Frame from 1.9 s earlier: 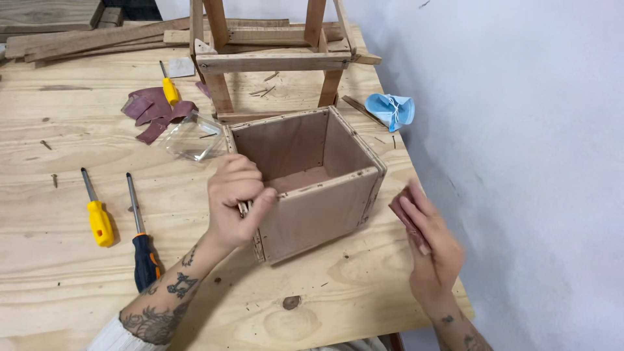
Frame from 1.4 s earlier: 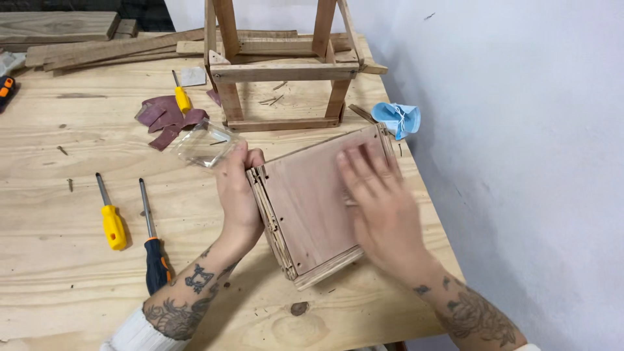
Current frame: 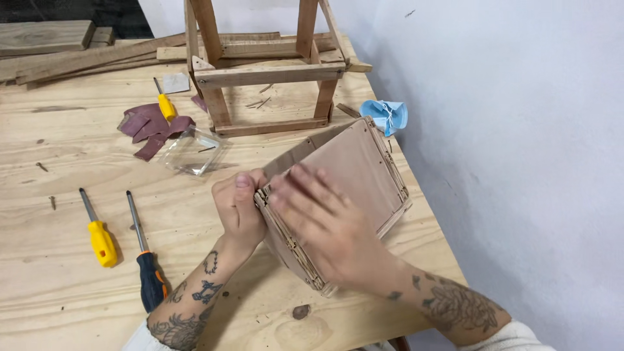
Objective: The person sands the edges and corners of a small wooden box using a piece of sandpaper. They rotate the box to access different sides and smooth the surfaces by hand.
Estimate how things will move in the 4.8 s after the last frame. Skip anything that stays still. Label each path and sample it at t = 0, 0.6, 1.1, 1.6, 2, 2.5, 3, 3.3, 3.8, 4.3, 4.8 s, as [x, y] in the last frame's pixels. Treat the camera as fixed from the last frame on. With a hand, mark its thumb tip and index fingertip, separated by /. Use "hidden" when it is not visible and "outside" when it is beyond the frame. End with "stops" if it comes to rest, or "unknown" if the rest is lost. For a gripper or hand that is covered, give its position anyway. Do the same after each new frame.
small plywood box: [336, 195] [332, 207] [310, 187] [292, 187] [293, 182] [290, 183] [287, 182] [288, 183] [293, 181] [301, 184] [331, 197]
folded maroon sandpaper piece: hidden hidden hidden hidden hidden hidden hidden [332, 209] [323, 225] [339, 217] [356, 207]
left hand: [241, 177]/[260, 208] [265, 238]/[259, 219] [251, 231]/[235, 219] [234, 217]/[232, 212] [233, 216]/[229, 214] [227, 219]/[222, 222] [223, 219]/[223, 222] [218, 219]/[222, 222] [228, 218]/[223, 224] [238, 226]/[232, 228] [316, 256]/[283, 232]
right hand: [308, 220]/[282, 186] [367, 248]/[363, 214] [375, 235]/[367, 206] [378, 196]/[362, 172] [358, 235]/[333, 223] [352, 239]/[331, 231] [355, 200]/[337, 184] [341, 236]/[314, 224] [339, 250]/[316, 241] [374, 228]/[350, 212] [366, 257]/[338, 238]

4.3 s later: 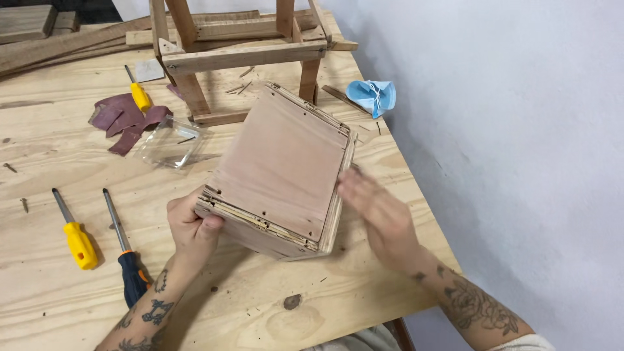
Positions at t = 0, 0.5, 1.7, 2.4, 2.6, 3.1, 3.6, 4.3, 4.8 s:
small plywood box: [279, 174] [310, 185] [296, 184] [303, 185] [302, 184] [295, 174] stops
folded maroon sandpaper piece: [321, 206] [338, 195] [326, 178] [337, 171] [346, 190] [346, 207] [347, 224] [348, 221] [366, 192]
left hand: [214, 221]/[211, 222] [298, 248]/[265, 224] [269, 237]/[255, 221] [275, 242]/[257, 221] [252, 230]/[240, 219] [213, 212]/[223, 207] [210, 215]/[225, 204] [208, 205]/[216, 209] [205, 211]/[221, 203]
right hand: [360, 215]/[334, 200] [349, 247]/[320, 229] [330, 225]/[308, 205] [341, 215]/[321, 203] [348, 235]/[339, 215] [361, 239]/[336, 224] [357, 259]/[332, 243] [361, 254]/[335, 241] [371, 224]/[348, 202]

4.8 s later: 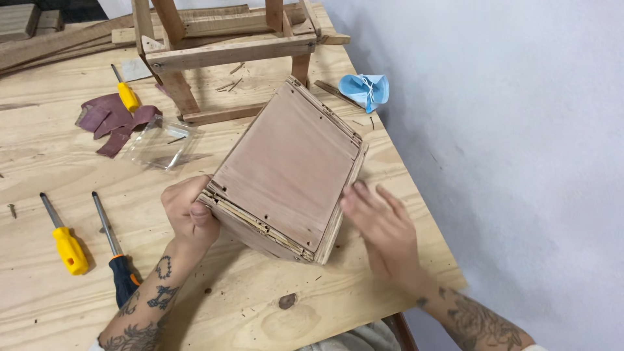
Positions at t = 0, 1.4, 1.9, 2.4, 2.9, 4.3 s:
small plywood box: [285, 171] [286, 170] [285, 169] [284, 170] [278, 168] [294, 197]
folded maroon sandpaper piece: [358, 188] [340, 226] [339, 226] [347, 202] [309, 217] [390, 216]
left hand: [194, 213]/[212, 204] [199, 206]/[206, 209] [196, 204]/[201, 210] [198, 210]/[206, 210] [195, 206]/[210, 209] [261, 205]/[237, 227]
right hand: [364, 221]/[340, 199] [345, 265]/[325, 248] [340, 268]/[325, 251] [347, 248]/[331, 230] [328, 266]/[294, 245] [402, 230]/[387, 201]

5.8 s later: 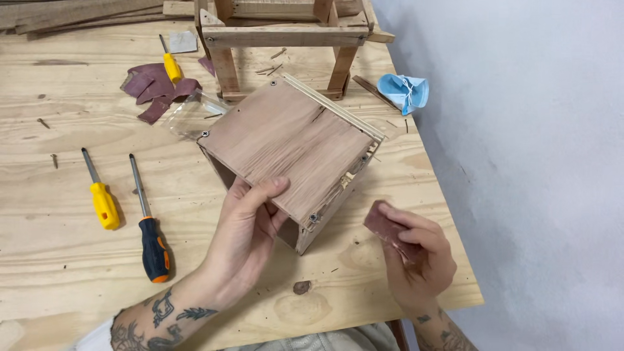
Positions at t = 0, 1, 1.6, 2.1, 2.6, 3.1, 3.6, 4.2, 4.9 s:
small plywood box: [291, 158] [300, 159] [285, 174] [292, 170] stops
folded maroon sandpaper piece: [388, 230] [366, 264] [394, 257] [405, 240] [409, 242] [427, 219] [418, 214] [415, 218] [410, 213]
left hand: [282, 178]/[270, 161] [242, 140]/[255, 135] [218, 190]/[239, 187] [226, 193]/[240, 199] [232, 195]/[241, 202] [226, 196]/[239, 205] stops
right hand: [390, 235]/[396, 234] [316, 244]/[335, 223] [345, 230]/[362, 219] [359, 213]/[374, 201] [359, 213]/[376, 220] [374, 206]/[367, 196] [365, 207]/[372, 200] [367, 202]/[377, 201] [387, 191]/[397, 198]

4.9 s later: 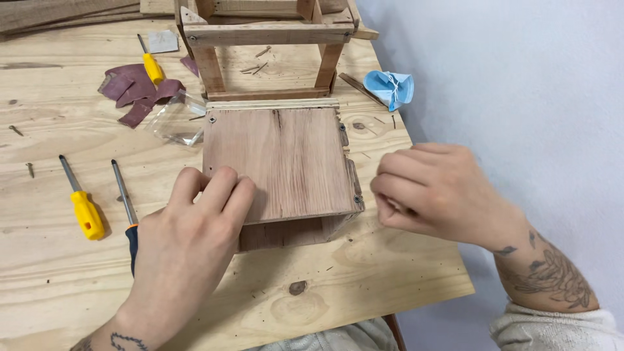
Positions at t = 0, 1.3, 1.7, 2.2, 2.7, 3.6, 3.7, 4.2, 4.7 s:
small plywood box: [281, 174] [280, 173] [281, 173] [281, 172] [272, 155] [274, 154] [275, 153] [277, 158] [277, 158]
folded maroon sandpaper piece: [402, 208] [413, 209] [411, 222] [413, 212] [368, 188] [391, 210] [395, 207] [388, 209] [398, 232]
left hand: [211, 202]/[228, 206] [213, 201]/[229, 207] [214, 200]/[229, 205] [217, 201]/[232, 204] [202, 185]/[242, 120] [208, 177]/[258, 124] [207, 176]/[257, 125] [262, 205]/[271, 131] [371, 271]/[360, 232]
right hand: [378, 186]/[388, 193] [364, 213]/[375, 200] [363, 217]/[378, 210] [360, 212]/[374, 199] [362, 196]/[360, 208] [400, 193]/[405, 194] [405, 195]/[406, 193] [399, 195]/[403, 191] [432, 211]/[418, 227]

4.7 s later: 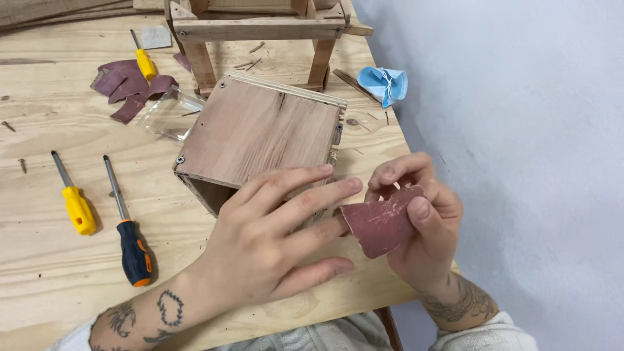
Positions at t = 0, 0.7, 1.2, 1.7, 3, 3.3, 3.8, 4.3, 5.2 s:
folded maroon sandpaper piece: [382, 223] [382, 222] [372, 244] [380, 251] [340, 167] [336, 182] [334, 189] [337, 186] [344, 181]
left hand: [353, 262]/[344, 224] [363, 239]/[361, 212] [360, 233]/[364, 218] [343, 276]/[345, 254] [285, 193]/[288, 168] [286, 193]/[287, 170] [280, 189]/[286, 170] stops
right hand: [415, 202]/[402, 218] [376, 230]/[406, 223] [374, 230]/[371, 225] [372, 258]/[382, 254] [339, 199]/[327, 190] [336, 201]/[333, 196] [342, 219]/[328, 210] [364, 209]/[325, 201] [337, 204]/[333, 201]

